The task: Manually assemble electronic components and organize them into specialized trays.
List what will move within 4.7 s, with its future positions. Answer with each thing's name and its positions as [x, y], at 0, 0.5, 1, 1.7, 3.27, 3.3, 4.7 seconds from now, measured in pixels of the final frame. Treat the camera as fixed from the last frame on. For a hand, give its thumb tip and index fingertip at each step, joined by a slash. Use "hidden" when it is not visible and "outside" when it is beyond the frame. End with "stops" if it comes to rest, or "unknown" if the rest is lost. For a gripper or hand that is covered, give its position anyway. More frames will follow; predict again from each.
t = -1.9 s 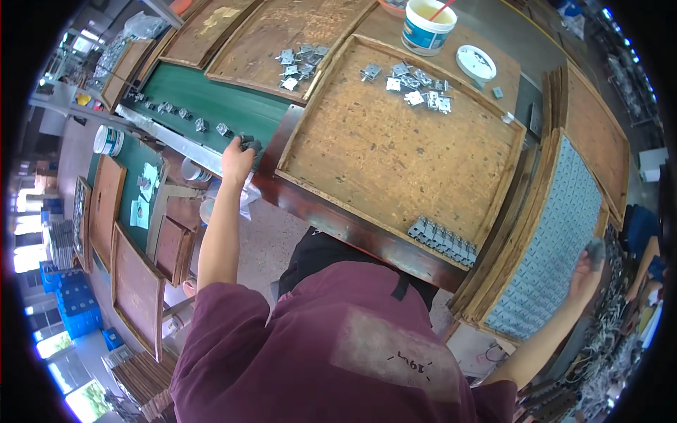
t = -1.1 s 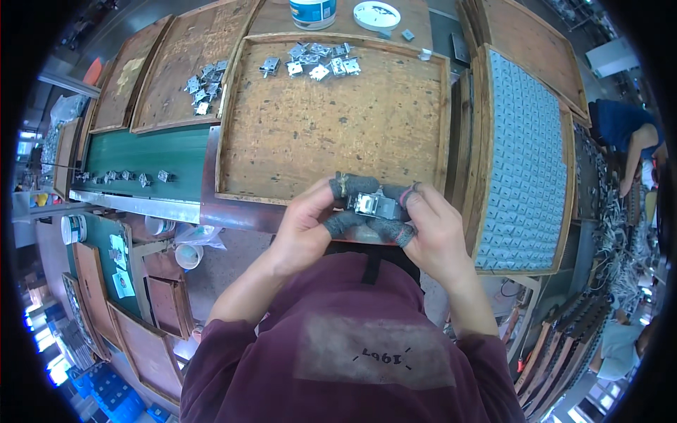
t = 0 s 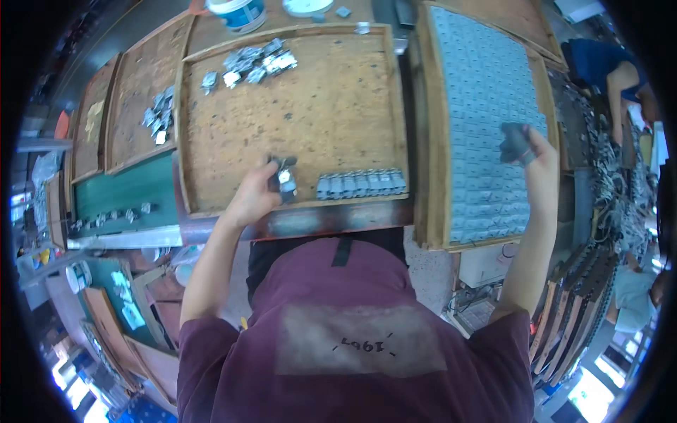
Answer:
metal mechanism body: [286, 182] [301, 192] [316, 193] stops
gray metal cover: [287, 188] [302, 192] [316, 189] stops
metal mechanism body: [232, 79] [232, 79] [229, 87] [244, 92] [335, 189] [337, 187] [298, 194]
gray metal cover: hidden hidden [541, 115] [441, 158] [353, 188] [354, 187] [298, 191]
left hand: [277, 194]/[289, 168] [285, 206]/[306, 179] [230, 98]/[223, 88] [242, 106]/[241, 92] [337, 209]/[340, 162] [339, 211]/[338, 161] [281, 202]/[298, 176]
right hand: [510, 132]/[503, 127] [535, 113]/[536, 113] [542, 106]/[540, 101] [431, 154]/[429, 145] [364, 197]/[362, 179] [362, 198]/[361, 180] [536, 114]/[536, 116]

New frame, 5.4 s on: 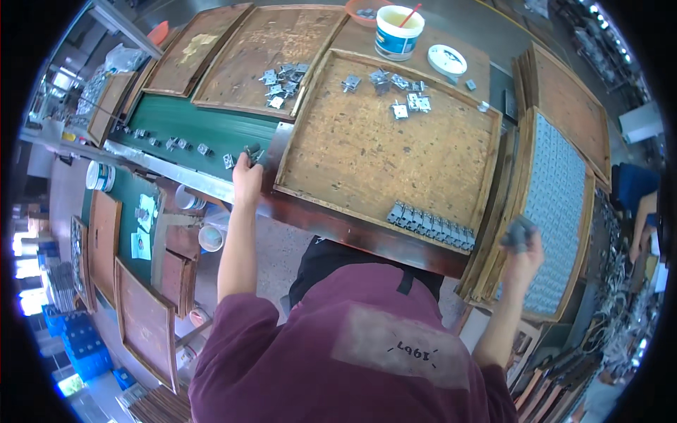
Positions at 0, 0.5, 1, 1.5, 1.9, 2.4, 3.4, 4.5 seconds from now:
metal mechanism body: [252, 155] [364, 237] [406, 254] [432, 251] [435, 243] [439, 233] [381, 208] hidden
gray metal cover: [518, 233] [401, 232] [419, 244] [415, 237] [413, 231] [409, 224] [378, 205] hidden
metal mechanism body: [228, 161] [228, 161] [228, 161] [228, 161] [228, 161] [228, 161] [228, 161] [382, 204]
left hand: [263, 163]/[262, 150] [372, 238]/[384, 208] [398, 251]/[414, 225] [408, 260]/[422, 220] [427, 290]/[452, 258] [412, 238]/[429, 210] [357, 210]/[372, 191] [376, 205]/[381, 182]
right hand: [519, 228]/[520, 216] [400, 246]/[412, 229] [416, 257]/[426, 247] [417, 257]/[432, 246] [423, 282]/[427, 271] [503, 260]/[508, 249] [574, 234]/[571, 231] [470, 244]/[474, 234]

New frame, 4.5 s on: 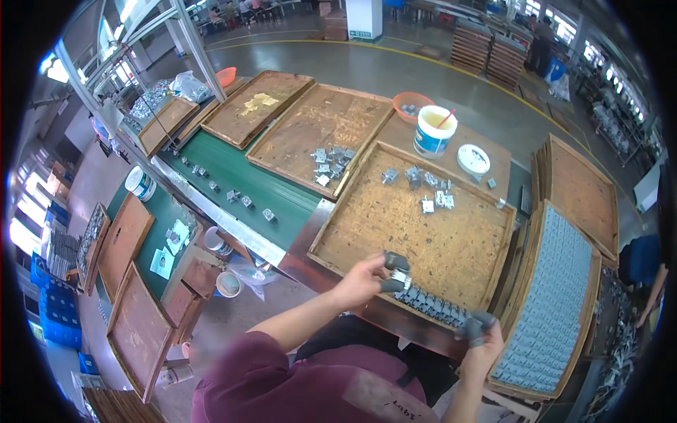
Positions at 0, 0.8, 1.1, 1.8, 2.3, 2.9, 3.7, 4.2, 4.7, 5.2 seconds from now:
metal mechanism body: [400, 279] [434, 311] [436, 308] [434, 314] [432, 318] [432, 309] [433, 312] [405, 290] [382, 271] [392, 283]
gray metal cover: [473, 329] [443, 317] [443, 313] [443, 319] [443, 324] [440, 321] hidden hidden [385, 271] [394, 280]
left hand: [394, 281]/[401, 261] [420, 319]/[437, 302] [419, 323]/[439, 293] [426, 338]/[448, 307] [421, 325]/[435, 305] [414, 317]/[432, 304] [416, 319]/[438, 289] [421, 343]/[444, 317] [357, 268]/[378, 265] [362, 264]/[375, 247]
right hand: [473, 319]/[478, 311] [436, 326]/[449, 315] [438, 322]/[447, 312] [415, 334]/[425, 319] [426, 330]/[441, 312] [435, 330]/[445, 317] [430, 327]/[439, 311] [416, 340]/[425, 325] [567, 329]/[564, 327] [583, 322]/[584, 320]

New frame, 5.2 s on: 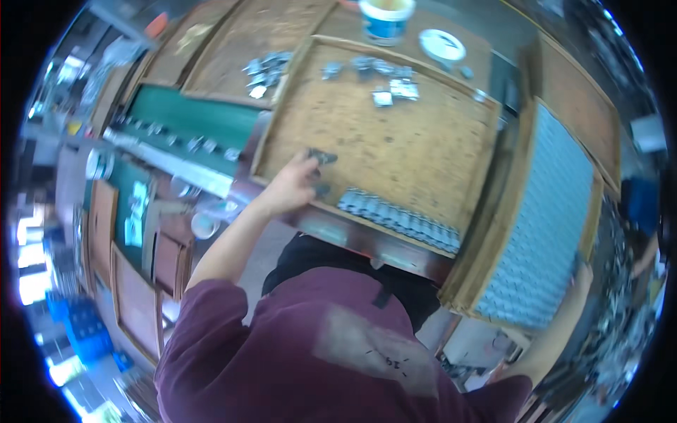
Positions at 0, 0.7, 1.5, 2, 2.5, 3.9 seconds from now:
metal mechanism body: [232, 154] [284, 162] [394, 241] [343, 201] [310, 176] hidden
gray metal cover: hidden [481, 239] [405, 243] [347, 201] [307, 172] hidden
metal mechanism body: hidden [218, 147] [218, 147] [218, 147] [218, 147] [338, 204]
gray metal cover: hidden hidden hidden hidden [585, 289] [391, 249]
left hand: [313, 181]/[326, 158] [283, 169]/[289, 151] [381, 261]/[399, 223] [389, 277]/[411, 243] [301, 181]/[322, 163] [330, 213]/[339, 187]
right hand: [583, 258]/[584, 255] [476, 243]/[486, 226] [400, 254]/[413, 245] [379, 277]/[397, 264] [586, 283]/[584, 282] [385, 257]/[400, 238]

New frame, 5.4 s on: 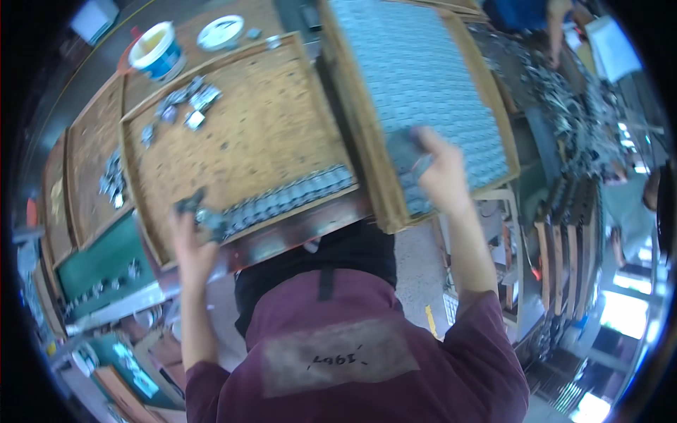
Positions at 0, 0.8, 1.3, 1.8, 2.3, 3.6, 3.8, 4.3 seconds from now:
metal mechanism body: [134, 269] [134, 269] [143, 254] [175, 224] [333, 235] [347, 240] [314, 229] [284, 246]
gray metal cover: hidden hidden [419, 125] [313, 189] [370, 174] [403, 221] [386, 225] [346, 228]
left hand: [219, 226]/[206, 202] [176, 242]/[169, 215] [148, 253]/[136, 252] [173, 229]/[170, 210] [287, 250]/[289, 233] [345, 254]/[352, 235] [325, 244]/[326, 216] [286, 259]/[290, 216]
right hand: [398, 152]/[402, 138] [512, 100]/[511, 94] [418, 124]/[415, 106] [310, 195]/[308, 169] [373, 184]/[364, 172] [400, 226]/[403, 211] [377, 233]/[388, 211] [334, 242]/[347, 215]

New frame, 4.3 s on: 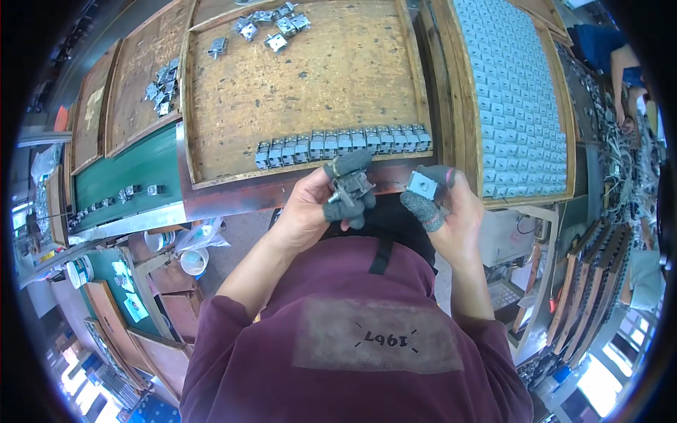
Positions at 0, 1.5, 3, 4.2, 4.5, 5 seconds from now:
metal mechanism body: [352, 187] [359, 166] [242, 146] [239, 157] stops
gray metal cover: [422, 186] [371, 171] [242, 145] [237, 155] stops
metal mechanism body: [154, 190] [154, 190] hidden [284, 160] [318, 165] [306, 169]
gray metal cover: hidden hidden hidden [329, 160] [331, 163] [311, 166]
left hand: [354, 200]/[366, 158] [364, 190]/[360, 134] [225, 156]/[242, 142] [273, 180]/[270, 143] [305, 185]/[308, 147] [316, 185]/[290, 135]
right hand: [406, 197]/[424, 173] [380, 184]/[386, 161] [565, 139]/[563, 137] [326, 177]/[337, 143] [333, 175]/[339, 150] [302, 190]/[317, 158]

